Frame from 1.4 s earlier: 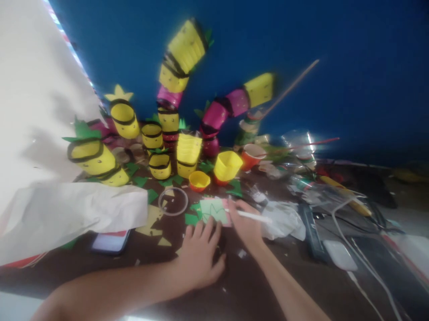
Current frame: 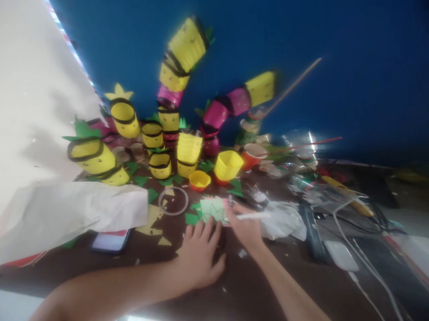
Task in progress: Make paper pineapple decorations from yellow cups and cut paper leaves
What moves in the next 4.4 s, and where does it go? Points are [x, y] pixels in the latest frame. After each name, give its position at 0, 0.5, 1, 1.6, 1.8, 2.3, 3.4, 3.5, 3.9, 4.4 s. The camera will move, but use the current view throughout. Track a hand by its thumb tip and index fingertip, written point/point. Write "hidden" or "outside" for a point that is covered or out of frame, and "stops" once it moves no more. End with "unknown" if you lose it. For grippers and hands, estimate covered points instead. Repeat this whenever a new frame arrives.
white marker pen: [250, 216] [267, 226] [254, 220] [272, 245] stops
light green paper square: [213, 210] [213, 210] [213, 210] [213, 210] [213, 210] [213, 210] [203, 185] [203, 186] [210, 193] [210, 192]
black-handled scissors: hidden hidden hidden hidden hidden [267, 222] [233, 222] stops
crumpled white tissue: [285, 220] [285, 220] [285, 220] [285, 220] [267, 222] [273, 195] [283, 201] stops
left hand: [224, 254]/[221, 222] [224, 255]/[224, 225] [224, 260]/[224, 234] [214, 240]/[215, 234] [206, 219]/[202, 214] [203, 216]/[201, 216] [197, 201]/[194, 201] [198, 202]/[194, 203] [206, 209]/[200, 210] [205, 209]/[200, 211]
right hand: [227, 205]/[229, 220] [246, 204]/[237, 215] [234, 204]/[233, 202] [259, 207]/[245, 200] [263, 214]/[261, 208] [292, 207]/[287, 204] [231, 224]/[232, 234] stops

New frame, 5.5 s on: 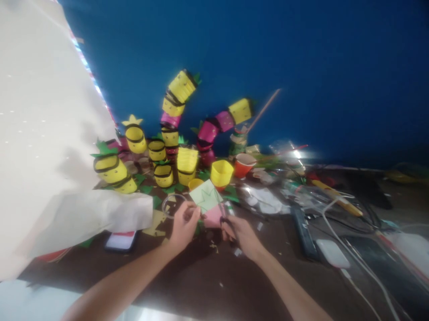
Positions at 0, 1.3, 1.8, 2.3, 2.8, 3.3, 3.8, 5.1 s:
light green paper square: [206, 196] [205, 195] [205, 196] [205, 196] [205, 196] [207, 198] [209, 202] [210, 204]
left hand: [200, 208]/[197, 210] [199, 206]/[197, 209] [199, 207]/[197, 209] [200, 207]/[197, 210] [200, 208]/[197, 211] [202, 210]/[198, 213] [203, 214]/[201, 217] [208, 217]/[205, 222]

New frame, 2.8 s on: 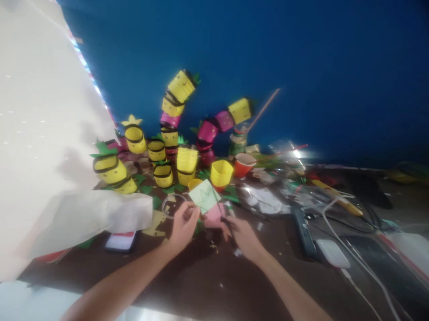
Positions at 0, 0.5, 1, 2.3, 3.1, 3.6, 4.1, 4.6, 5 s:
light green paper square: [204, 196] [206, 198] [209, 202] [210, 204] [207, 205] stops
left hand: [200, 208]/[197, 211] [202, 210]/[198, 213] [203, 214]/[201, 217] [207, 217]/[205, 222] [201, 214]/[200, 217] [196, 212]/[196, 215] [198, 213]/[196, 218] [199, 213]/[197, 218] [195, 208]/[195, 212]
right hand: [222, 224]/[227, 236] [221, 222]/[227, 235] [221, 221]/[227, 234] [220, 222]/[220, 232] [224, 221]/[229, 234] [228, 223]/[238, 237] stops

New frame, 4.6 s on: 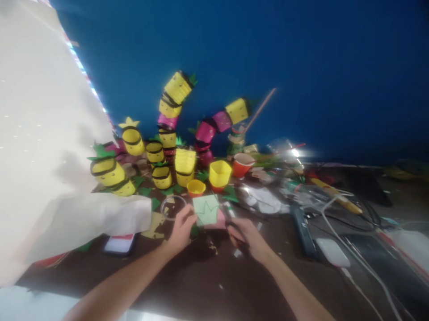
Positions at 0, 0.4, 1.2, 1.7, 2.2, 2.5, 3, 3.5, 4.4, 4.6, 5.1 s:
black-handled scissors: [228, 224] [227, 224] [225, 225] [225, 226] [224, 228] [223, 229] stops
left hand: [197, 214]/[195, 219] [194, 209]/[194, 213] [190, 204]/[194, 202] [189, 203]/[193, 197] [190, 201]/[191, 194] [189, 201]/[188, 193] [188, 201]/[188, 194] stops
right hand: [226, 224]/[237, 238] [225, 226]/[237, 239] [224, 227]/[238, 239] [224, 228]/[237, 241] [222, 231]/[238, 241] [222, 232]/[236, 242] [222, 233]/[235, 242] [221, 236]/[237, 241] stops

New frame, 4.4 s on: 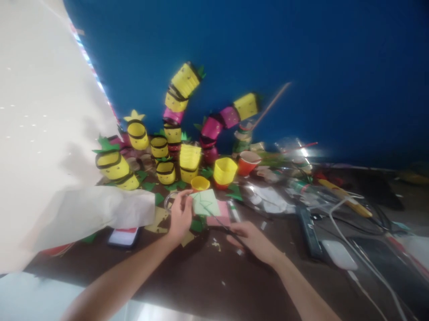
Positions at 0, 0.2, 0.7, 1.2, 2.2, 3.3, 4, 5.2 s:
light green paper square: [205, 202] [205, 203] [205, 203] [210, 203] [215, 201] stops
left hand: [191, 195]/[191, 192] [190, 195]/[191, 193] [191, 195]/[192, 193] [197, 199]/[197, 199] [206, 208]/[204, 213] [208, 212]/[207, 221] stops
right hand: [224, 235]/[240, 243] [224, 235]/[238, 243] [224, 236]/[241, 243] [225, 235]/[231, 244] [229, 225]/[238, 240] [227, 221]/[231, 239] [229, 221]/[228, 239] [230, 223]/[227, 238]

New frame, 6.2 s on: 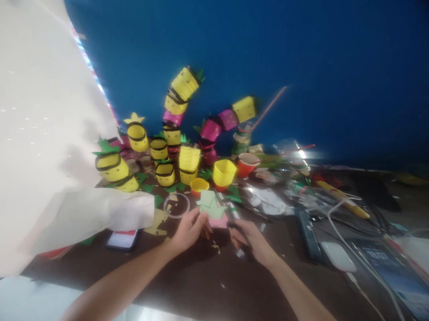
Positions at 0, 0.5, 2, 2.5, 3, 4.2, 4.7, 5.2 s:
left hand: [206, 212]/[206, 223] [206, 212]/[205, 230] [196, 202]/[194, 216] [207, 212]/[201, 212] [199, 206]/[192, 202] [195, 202]/[193, 203] stops

